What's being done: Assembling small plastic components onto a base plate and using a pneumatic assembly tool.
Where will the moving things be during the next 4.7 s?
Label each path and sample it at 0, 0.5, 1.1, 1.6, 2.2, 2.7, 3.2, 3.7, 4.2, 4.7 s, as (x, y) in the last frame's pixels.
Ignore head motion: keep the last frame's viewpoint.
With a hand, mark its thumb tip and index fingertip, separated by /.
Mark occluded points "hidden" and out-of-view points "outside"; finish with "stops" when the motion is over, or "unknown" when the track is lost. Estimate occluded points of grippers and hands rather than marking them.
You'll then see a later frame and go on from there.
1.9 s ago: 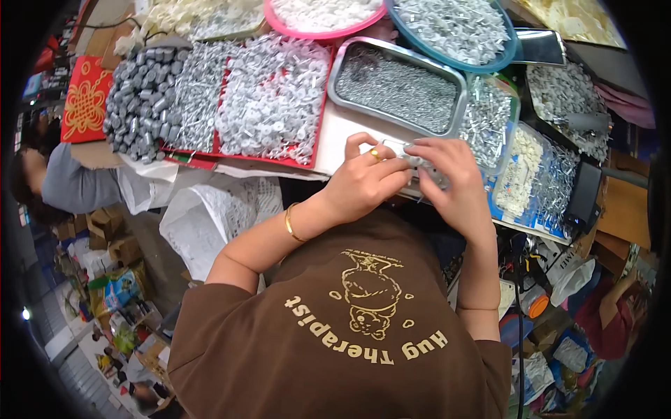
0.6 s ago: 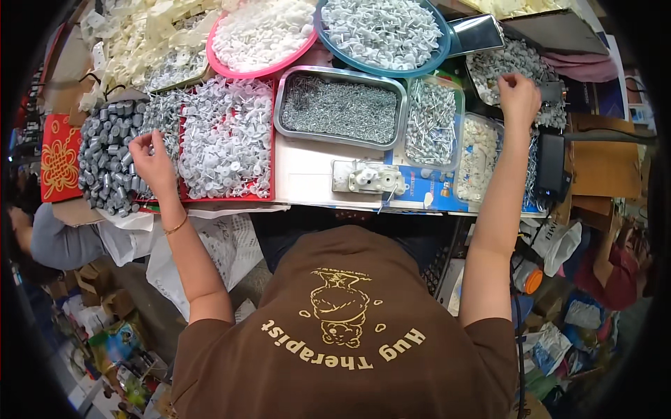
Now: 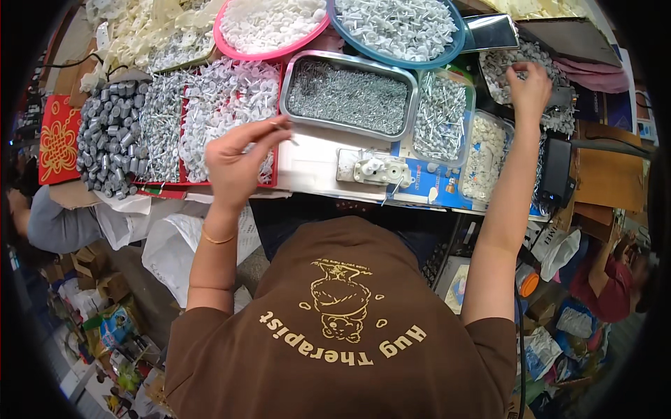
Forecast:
gray metal flywheel on a shaft: hidden hidden hidden hidden hidden hidden (128, 117) (353, 136) hidden hidden
small white plastic gear: (511, 68) (474, 126) (380, 174) hidden hidden hidden hidden hidden hidden hidden
left hand: (278, 134)/(282, 118) (346, 172)/(353, 162) (353, 172)/(359, 165) (360, 181)/(354, 174) (245, 122)/(239, 117) (136, 133)/(120, 142) (135, 114)/(130, 110) (353, 151)/(353, 125) (403, 190)/(406, 153) (402, 185)/(406, 144)
right hand: (512, 64)/(520, 61) (466, 135)/(468, 124) (385, 179)/(389, 172) (406, 131)/(406, 122) outside outside outside outside outside (457, 124)/(453, 121)

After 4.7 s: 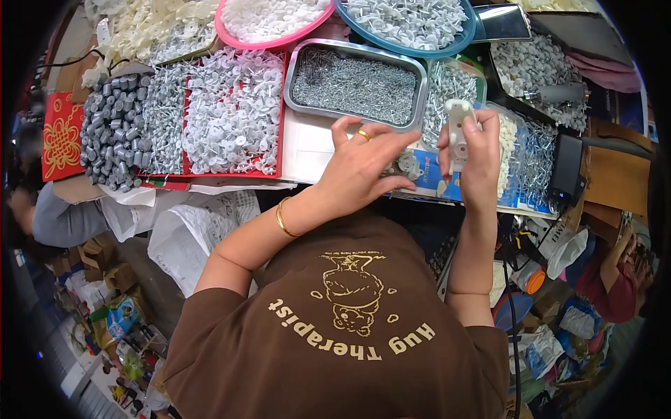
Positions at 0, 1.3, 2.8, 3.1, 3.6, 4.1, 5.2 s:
white perforated plastic cover plate: (459, 132) (423, 37) (416, 140) (391, 160) stops
left hand: (410, 178)/(415, 136) (364, 171)/(362, 161) (375, 159)/(368, 121) (362, 169)/(362, 157) (370, 180)/(371, 144) (376, 179)/(376, 153) (368, 177)/(384, 150)
right hand: (468, 117)/(464, 114) (415, 46)/(429, 26) (423, 164)/(427, 139) (403, 179)/(398, 161) (402, 180)/(394, 160) (408, 181)/(409, 153) (404, 176)/(407, 151)

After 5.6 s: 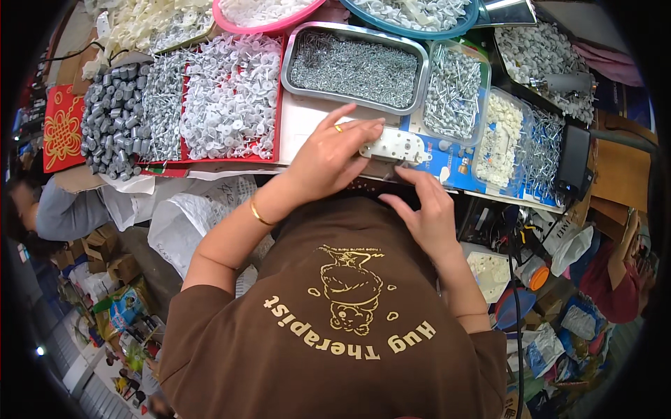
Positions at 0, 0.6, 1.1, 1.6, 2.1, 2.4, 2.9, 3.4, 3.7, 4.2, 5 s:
left hand: (362, 157)/(382, 131) (379, 162)/(371, 136) (372, 162)/(379, 128) (348, 80)/(340, 79) (341, 82)/(339, 85) (358, 139)/(359, 136) (358, 123)/(359, 116) (355, 79)/(350, 78) (362, 158)/(368, 152) (349, 81)/(346, 82) (386, 159)/(388, 158)
right hand: (387, 195)/(399, 172) (429, 147)/(428, 140) (493, 127)/(498, 123) (486, 145)/(489, 145) (413, 169)/(423, 162) (417, 170)/(421, 158) (401, 83)/(408, 78) (405, 84)/(407, 78) (410, 140)/(410, 133) (422, 142)/(425, 141) (445, 77)/(443, 69)

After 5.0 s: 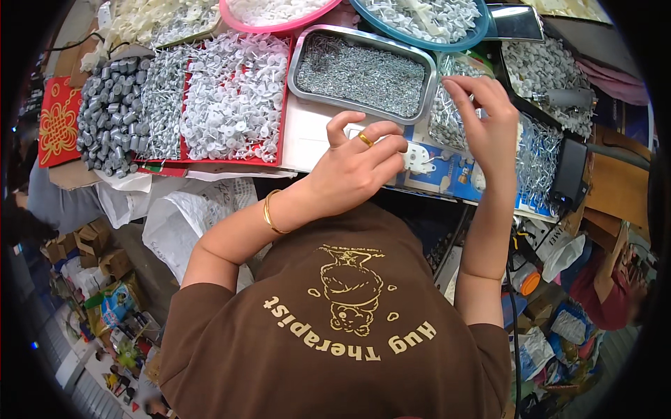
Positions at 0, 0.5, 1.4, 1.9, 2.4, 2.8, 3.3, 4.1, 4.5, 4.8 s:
white perforated plastic cover plate: (411, 157) (411, 157) (411, 157) (411, 157) (411, 157) (411, 157) (411, 157) (392, 155) (383, 154) (405, 160)
gray corded power screwdriver: (568, 98) (577, 98) (575, 155) (557, 213) (547, 203) (529, 132) (522, 167) (454, 166) (481, 181) (586, 114)
left hand: (390, 166)/(392, 165) (388, 146)/(398, 142) (417, 178)/(412, 170) (422, 178)/(416, 175) (416, 172)/(421, 144) (399, 169)/(409, 137) (383, 169)/(370, 142) (371, 167)/(373, 146) (384, 170)/(378, 144) (371, 168)/(376, 141)
right hand: (452, 87)/(451, 79) (560, 82)/(586, 104) (566, 138)/(535, 100) (529, 190)/(496, 143) (516, 188)/(484, 147) (484, 108)/(465, 109) (458, 135)/(438, 117) (339, 180)/(370, 146) (380, 184)/(401, 142) (584, 77)/(571, 73)

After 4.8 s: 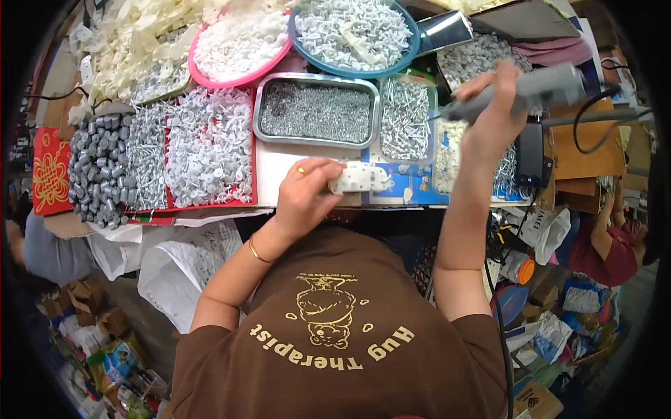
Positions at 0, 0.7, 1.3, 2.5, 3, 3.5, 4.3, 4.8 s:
cream perforated plastic base plate: (356, 42) (356, 42) hidden (363, 178) (361, 177) (361, 178) (353, 177) (353, 177)
gray corded power screwdriver: (522, 94) (513, 75) stops
thin metal axle rod: hidden hidden hidden (385, 162) (373, 182) (361, 201) stops
white gear on a metal shaft: hidden hidden hidden hidden hidden hidden (238, 122) (358, 167)
left hand: (339, 193)/(338, 167) (159, 265)/(153, 262) (382, 67)/(369, 50) (350, 175)/(347, 172) (348, 172)/(347, 173) (349, 177)/(349, 169) (238, 124)/(232, 122) (354, 174)/(354, 171)
right hand: (507, 61)/(500, 63) (505, 139)/(513, 137) (513, 132)/(514, 132) (404, 156)/(400, 164) (367, 212)/(381, 198) (411, 128)/(417, 126) (410, 125)/(416, 122) (397, 157)/(390, 151)

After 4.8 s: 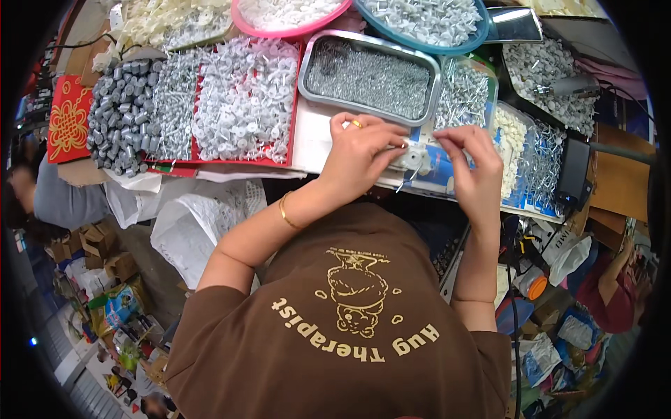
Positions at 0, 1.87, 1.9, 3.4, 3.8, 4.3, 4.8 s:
white gear on a metal shaft: (405, 145) (379, 104) (379, 106) hidden hidden hidden hidden
metal shaft with small white pinion: (432, 138) (392, 103) (395, 105) hidden hidden hidden hidden
left hand: (400, 151)/(399, 148) (364, 96)/(373, 91) (363, 101)/(374, 97) (396, 157)/(392, 145) (217, 28)/(216, 24) (225, 24)/(222, 24) (215, 24)/(214, 23)
right hand: (449, 142)/(443, 134) (412, 96)/(414, 97) (405, 100)/(407, 102) (397, 81)/(400, 77) (425, 105)/(428, 102) (439, 103)/(440, 98) (454, 113)/(454, 108)

